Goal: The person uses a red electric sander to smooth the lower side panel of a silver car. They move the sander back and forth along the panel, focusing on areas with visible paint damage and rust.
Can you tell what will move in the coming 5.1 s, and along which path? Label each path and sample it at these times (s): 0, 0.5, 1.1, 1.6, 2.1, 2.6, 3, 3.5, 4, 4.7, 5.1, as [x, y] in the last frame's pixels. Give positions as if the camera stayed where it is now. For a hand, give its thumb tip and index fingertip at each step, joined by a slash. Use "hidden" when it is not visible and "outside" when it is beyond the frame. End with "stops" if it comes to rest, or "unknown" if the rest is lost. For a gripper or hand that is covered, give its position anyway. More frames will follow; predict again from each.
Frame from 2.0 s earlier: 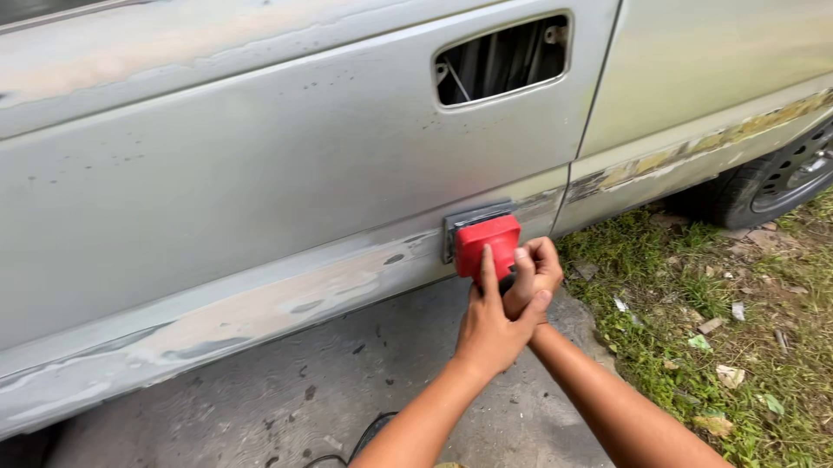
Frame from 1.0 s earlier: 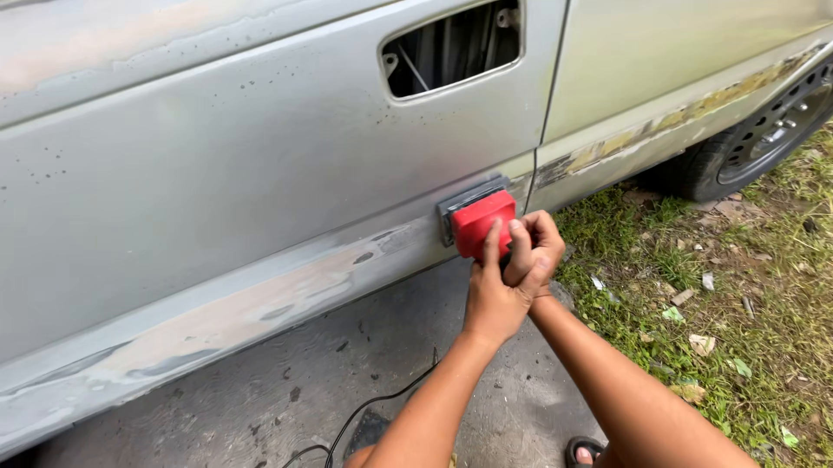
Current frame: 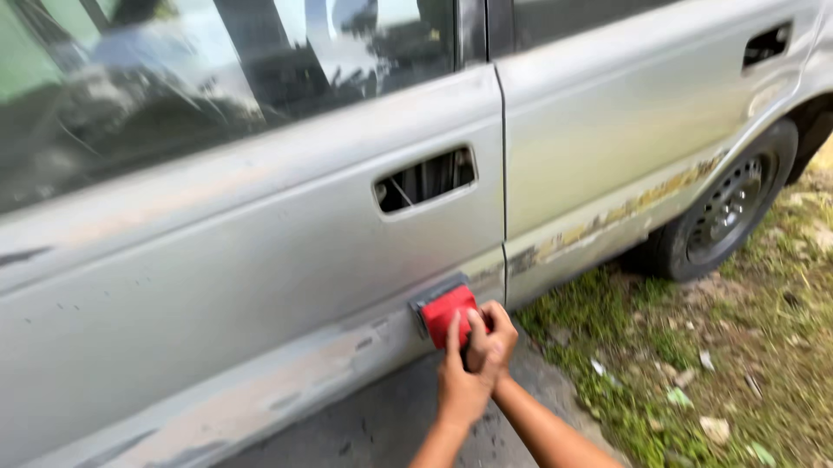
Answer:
red electric sander: [450, 315] [391, 342] [449, 314] [451, 315] [391, 348] [473, 310] [509, 297] [482, 306] [400, 344] [484, 306] [512, 293]
left hand: [499, 351]/[458, 317] [442, 386]/[394, 345] [504, 353]/[450, 319] [506, 359]/[461, 317] [445, 395]/[396, 352] [533, 344]/[480, 309] [559, 329]/[518, 294] [523, 356]/[485, 303] [445, 390]/[398, 345] [530, 342]/[494, 307] [562, 353]/[529, 307]
right hand: [473, 310]/[482, 329] [411, 342]/[416, 355] [475, 312]/[481, 329] [490, 312]/[485, 329] [419, 349]/[421, 363] [516, 303]/[511, 316] [567, 283]/[554, 298] [542, 296]/[524, 309] [427, 348]/[431, 360] [526, 298]/[520, 311] [575, 284]/[561, 294]

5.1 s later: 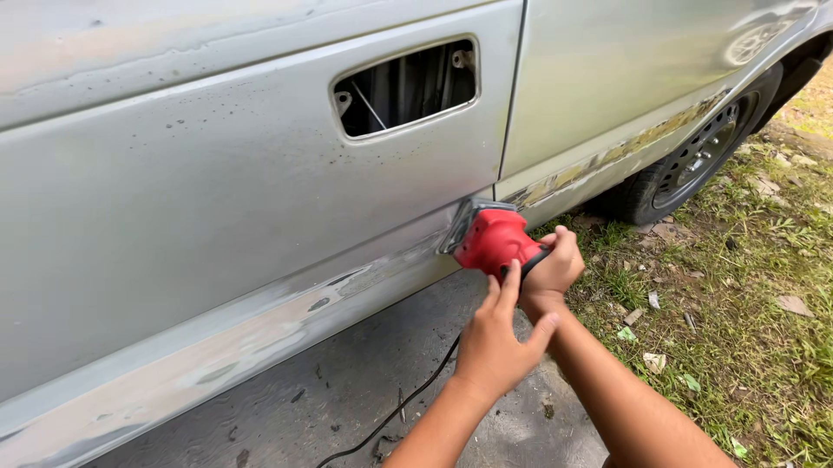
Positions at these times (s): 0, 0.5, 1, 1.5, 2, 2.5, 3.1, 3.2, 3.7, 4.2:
red electric sander: [493, 241] [440, 260] [451, 249] [479, 228] [364, 298] [435, 257] [456, 251] [436, 261] [458, 248] [470, 245]
left hand: [555, 319]/[516, 259] [514, 360]/[488, 279] [539, 320]/[539, 267] [565, 287]/[559, 239] [363, 307]/[392, 310] [459, 264]/[423, 278] [489, 256]/[440, 270] [465, 261]/[418, 277] [486, 256]/[436, 268] [497, 253]/[448, 267]
right hand: [564, 230]/[546, 241] [510, 257]/[496, 272] [519, 249]/[508, 263] [501, 236]/[492, 250] [378, 315]/[388, 327] [466, 265]/[467, 271] [482, 245]/[486, 254] [454, 255]/[463, 265] [489, 236]/[488, 248] [498, 230]/[502, 242]

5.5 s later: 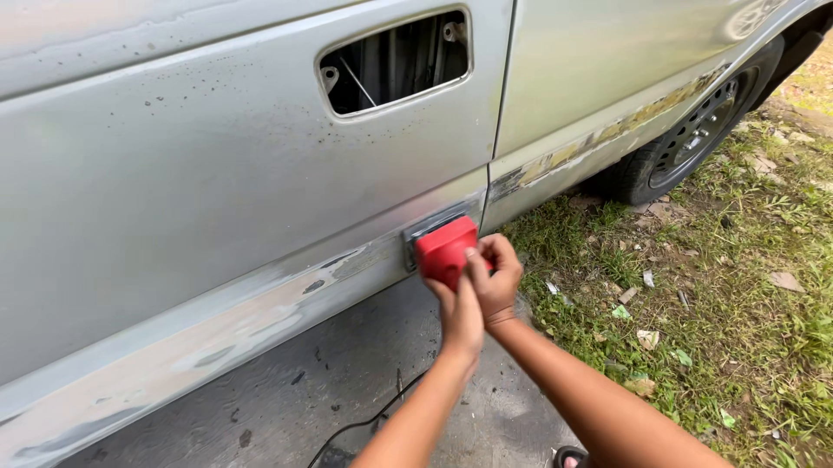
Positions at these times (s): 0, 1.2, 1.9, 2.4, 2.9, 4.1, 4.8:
red electric sander: [446, 248] [464, 245] [417, 259] [463, 241] [393, 274] [391, 276] [441, 251]
left hand: [471, 251]/[424, 262] [498, 254]/[450, 266] [442, 265]/[412, 277] [495, 257]/[446, 270] [417, 279]/[383, 289] [396, 283]/[372, 285] [455, 260]/[423, 272]
right hand: [469, 249]/[476, 253] [505, 239]/[497, 249] [444, 260]/[444, 267] [501, 228]/[496, 239] [417, 270]/[422, 277] [418, 276]/[422, 279] [478, 245]/[477, 250]

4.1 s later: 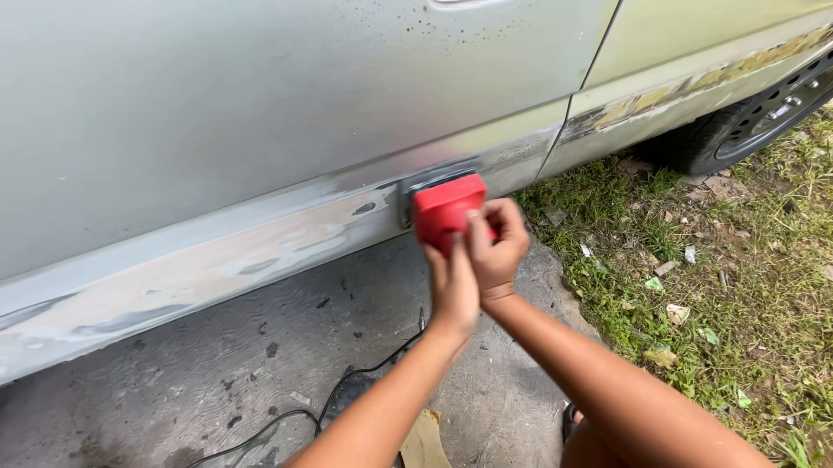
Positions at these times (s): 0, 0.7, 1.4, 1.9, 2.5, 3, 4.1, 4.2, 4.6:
red electric sander: [448, 209] [501, 191] [459, 198] [454, 210] [463, 191] [462, 203] [473, 197] [477, 189] [478, 200]
left hand: [460, 214]/[425, 216] [523, 200]/[477, 211] [480, 210]/[438, 218] [475, 220]/[447, 226] [482, 210]/[441, 216] [484, 215]/[448, 223] [493, 212]/[460, 214] [496, 210]/[462, 205] [506, 219]/[469, 221]
right hand: [474, 214]/[477, 217] [541, 189]/[539, 195] [483, 198]/[494, 214] [475, 204]/[487, 223] [487, 191]/[498, 215] [490, 202]/[497, 228] [507, 192]/[510, 220] [510, 188]/[515, 216] [509, 196]/[514, 224]

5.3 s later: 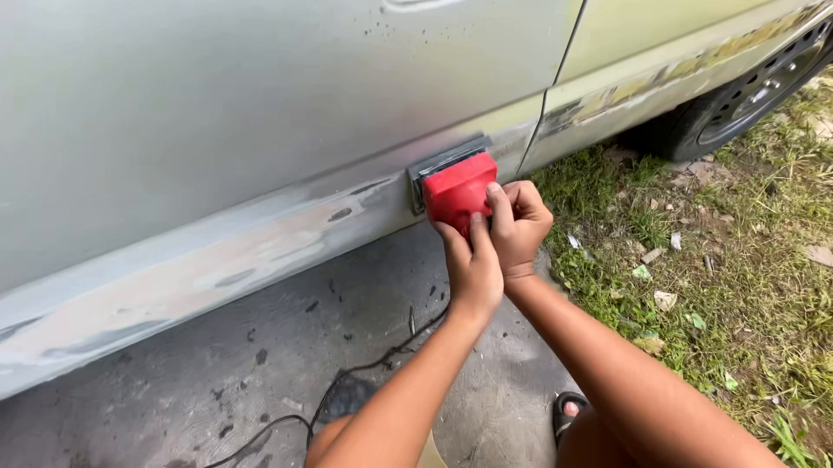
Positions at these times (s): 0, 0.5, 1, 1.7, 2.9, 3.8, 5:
red electric sander: [458, 189] [458, 191] [454, 202] [457, 196] [453, 209] [454, 191] [465, 199]
left hand: [480, 215]/[447, 203] [480, 213]/[442, 208] [473, 219]/[440, 223] [471, 219]/[438, 215] [475, 221]/[441, 227] [472, 209]/[436, 211] [482, 220]/[444, 221]

